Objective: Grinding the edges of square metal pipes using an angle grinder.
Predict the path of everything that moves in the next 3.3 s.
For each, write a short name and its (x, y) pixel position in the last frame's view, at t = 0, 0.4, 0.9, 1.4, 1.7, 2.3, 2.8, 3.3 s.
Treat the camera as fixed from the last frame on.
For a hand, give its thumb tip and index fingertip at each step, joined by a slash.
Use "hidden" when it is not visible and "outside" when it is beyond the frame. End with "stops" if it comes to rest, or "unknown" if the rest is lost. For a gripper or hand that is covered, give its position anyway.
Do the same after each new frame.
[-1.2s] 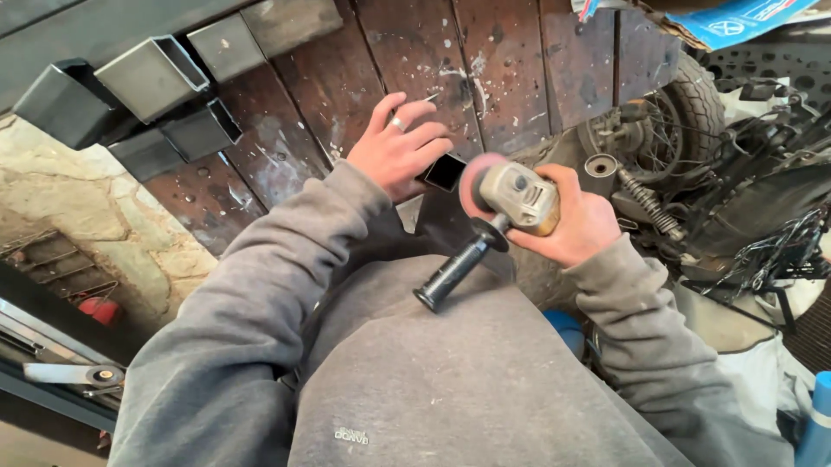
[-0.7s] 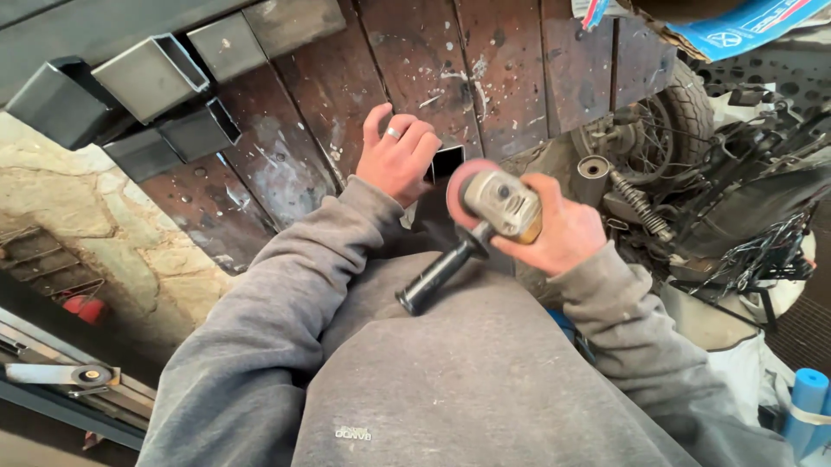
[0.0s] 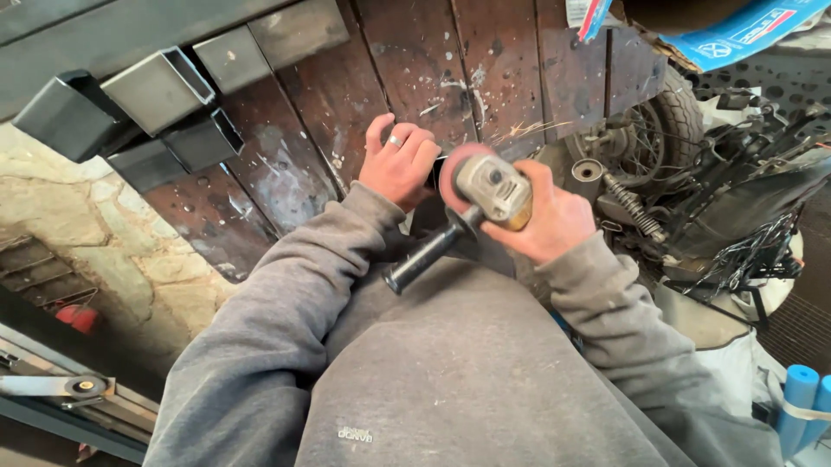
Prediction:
angle grinder with red disc: (491, 189) (505, 227) (524, 185) (515, 162) (558, 183) (520, 169) (525, 171) (517, 176)
short square metal pipe: (434, 169) (446, 166) (451, 148) (455, 150) (456, 157) stops
left hand: (432, 174)/(433, 154) (449, 173)/(433, 156) (440, 151)/(438, 139) (462, 172)/(447, 128) (464, 169)/(441, 155) (464, 173)/(458, 144) (465, 177)/(456, 144) (455, 178)/(451, 139)
right hand: (486, 227)/(522, 165) (498, 261)/(532, 203) (521, 221)/(553, 157) (521, 202)/(535, 134) (558, 220)/(579, 155) (522, 209)/(544, 142) (524, 210)/(550, 143) (520, 213)/(541, 147)

